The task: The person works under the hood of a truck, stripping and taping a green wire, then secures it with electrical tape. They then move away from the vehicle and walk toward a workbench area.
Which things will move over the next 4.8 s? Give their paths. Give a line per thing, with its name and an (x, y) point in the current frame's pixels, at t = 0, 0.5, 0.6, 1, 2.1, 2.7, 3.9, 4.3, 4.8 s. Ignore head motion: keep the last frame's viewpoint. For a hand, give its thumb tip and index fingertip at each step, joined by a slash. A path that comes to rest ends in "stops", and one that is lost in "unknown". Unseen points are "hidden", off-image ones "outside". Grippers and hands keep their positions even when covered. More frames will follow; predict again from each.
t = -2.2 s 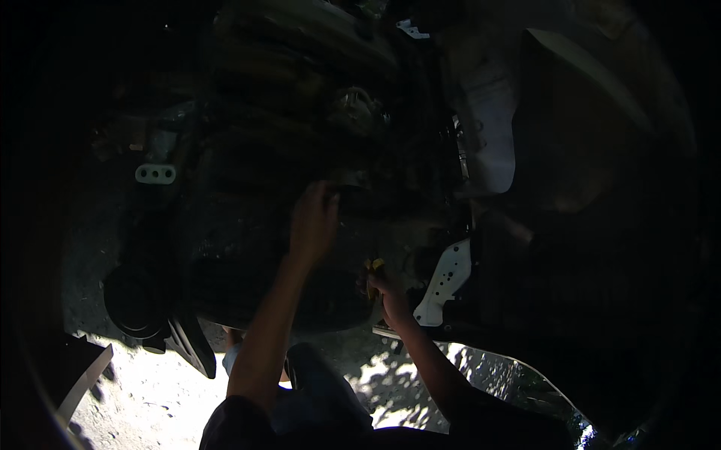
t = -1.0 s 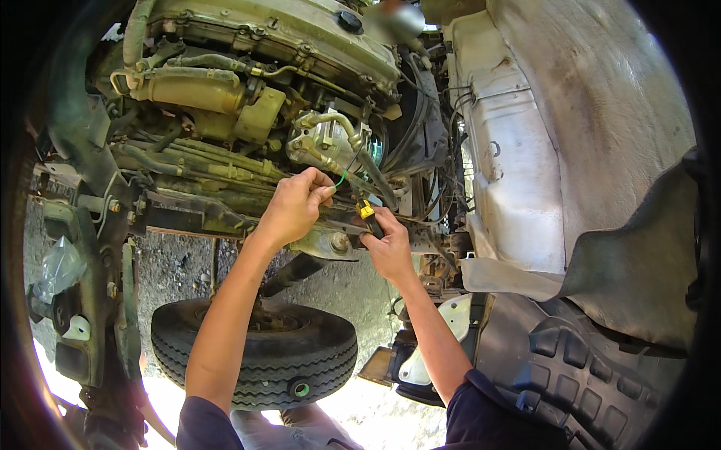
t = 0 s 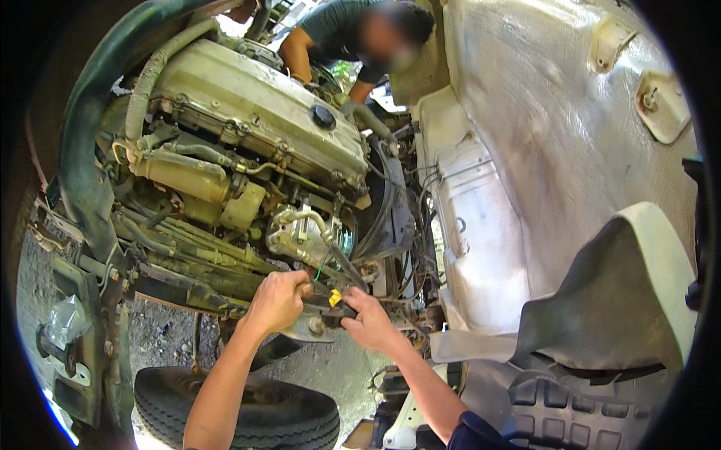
yellow and black pliers: (336, 298) (318, 281) (321, 267) (340, 266) (329, 282) (338, 279) (342, 279) (342, 278) (325, 266)
green wire: (319, 272) (313, 251) (314, 249) (319, 244) (311, 258) (323, 252) (331, 249) (324, 250) (321, 230)
left hand: (303, 287)/(303, 287) (315, 268)/(286, 267) (317, 254)/(290, 259) (331, 253)/(307, 258) (322, 277)/(295, 271) (333, 265)/(306, 271) (328, 262)/(318, 272) (335, 266)/(311, 270) (307, 217)/(314, 239)
right hand: (346, 319)/(337, 302) (315, 306)/(306, 294) (320, 294)/(313, 284) (336, 295)/(327, 282) (340, 309)/(325, 285) (343, 309)/(328, 282) (346, 309)/(333, 292) (343, 311)/(329, 290) (315, 301)/(315, 285)

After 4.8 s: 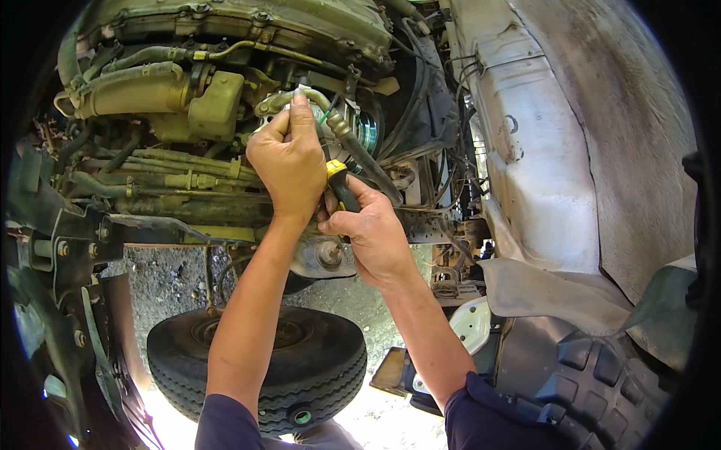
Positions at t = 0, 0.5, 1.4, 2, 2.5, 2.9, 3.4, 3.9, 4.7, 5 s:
yellow and black pliers: (335, 170) (330, 168) (332, 169) (343, 198) (388, 176) (402, 165) (421, 156) (408, 196) (401, 195) (402, 195)
green wire: (324, 117) (322, 115) (324, 119) (316, 140) (354, 166) (367, 167) (383, 164) (392, 143) (383, 147) (372, 153)
left hand: (300, 98)/(316, 132) (297, 100)/(301, 141) (295, 104)/(302, 143) (295, 135)/(304, 164) (337, 186)/(335, 183) (348, 169)/(364, 140) (368, 163)/(374, 150) (368, 150)/(363, 142) (360, 158)/(354, 150) (379, 178)/(357, 166)
right hand: (322, 224)/(321, 199) (308, 227)/(313, 192) (308, 223)/(316, 196) (324, 243)/(313, 207) (355, 186)/(352, 176) (371, 181)/(374, 174) (389, 173)/(397, 165) (398, 228)/(387, 195) (393, 228)/(378, 205) (397, 228)/(379, 211)

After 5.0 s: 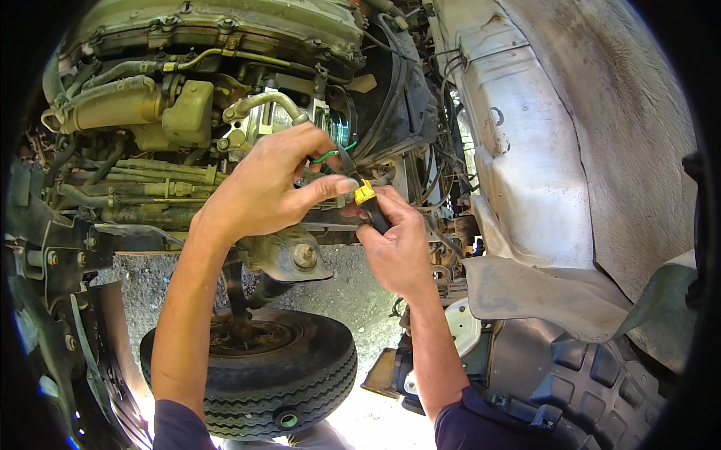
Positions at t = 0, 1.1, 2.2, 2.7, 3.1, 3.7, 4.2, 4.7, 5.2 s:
yellow and black pliers: (364, 193) (366, 189) (354, 199) (331, 344) (310, 396) stops
green wire: (336, 152) (326, 153) (314, 165) (328, 119) (340, 81) (355, 39) (358, 62) (357, 67) (358, 69)
left hand: (344, 177)/(321, 166) (347, 180)/(312, 165) (338, 181)/(294, 172) unknown
right hand: (369, 228)/(351, 211) (365, 223)/(350, 204) (351, 236)/(334, 210) (333, 355)/(337, 342) (317, 411)/(316, 398) (348, 324)/(350, 322) (395, 60)/(410, 51) (374, 45)/(381, 44) (377, 60)/(377, 52)

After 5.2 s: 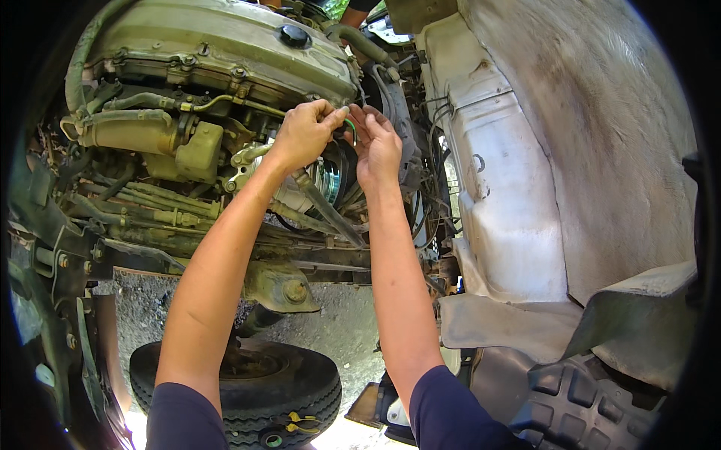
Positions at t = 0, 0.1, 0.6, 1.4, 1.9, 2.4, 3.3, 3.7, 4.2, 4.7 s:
green wire: (350, 124) (352, 111) (352, 95) (349, 92) (360, 99) (362, 100) (351, 119) (352, 116) (362, 122) (352, 114)
left hand: (346, 112)/(334, 126) (346, 102)/(336, 118) (344, 83)/(333, 97) (337, 90)/(333, 94) (344, 97)/(342, 100) (350, 98)/(343, 105) (347, 112)/(341, 127) (346, 108)/(341, 113) (354, 118)/(354, 111) (344, 108)/(342, 107)
right hand: (368, 115)/(368, 107) (362, 117)/(362, 111) (348, 109)/(355, 107) (351, 103)/(353, 97) (354, 105)/(354, 102) (357, 104)/(358, 101) (357, 119)/(355, 113) (358, 116)/(358, 109) (369, 116)/(366, 109) (360, 112)/(357, 105)

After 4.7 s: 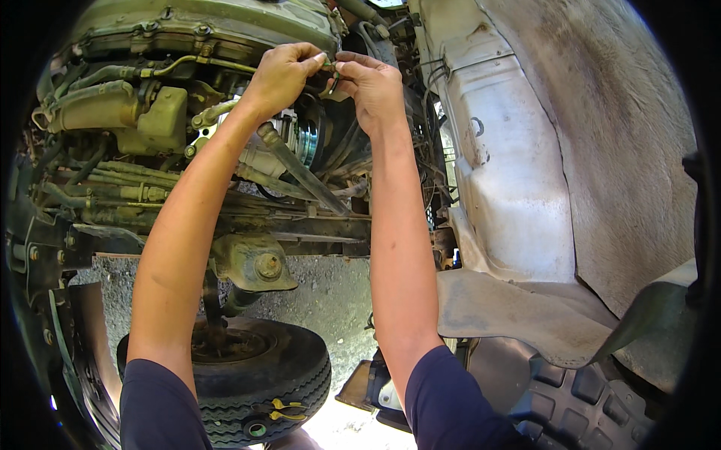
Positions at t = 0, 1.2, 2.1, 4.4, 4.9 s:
right hand: (340, 64)/(338, 57) (344, 61)/(341, 56) (337, 69)/(336, 61) (270, 401)/(272, 395) (258, 449)/(259, 436)

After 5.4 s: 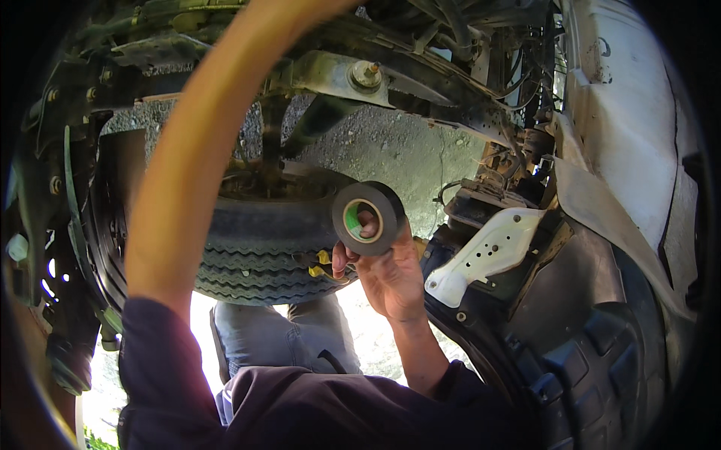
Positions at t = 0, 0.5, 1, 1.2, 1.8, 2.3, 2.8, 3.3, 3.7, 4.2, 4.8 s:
roll of black electrical tape: (367, 218) (325, 251) (314, 252) (318, 255) (301, 257) (292, 232) (286, 223) (294, 232) (300, 242) (329, 231) (413, 138)
left hand: outside (300, 235)/(316, 207) (291, 248)/(284, 227) (288, 243)/(280, 233) (271, 235)/(265, 241) (263, 231)/(254, 222) (258, 210)/(246, 218) (265, 221)/(247, 229) (272, 227)/(263, 232) (295, 228)/(289, 193) (371, 119)/(360, 109)
right hand: (390, 257)/(367, 227) (344, 281)/(337, 251) (324, 280)/(322, 256) (327, 280)/(320, 262) (295, 297)/(305, 267) (290, 270)/(298, 244) (284, 264)/(291, 237) (294, 270)/(299, 243) (301, 281)/(310, 253) (327, 260)/(339, 239) (388, 165)/(418, 146)

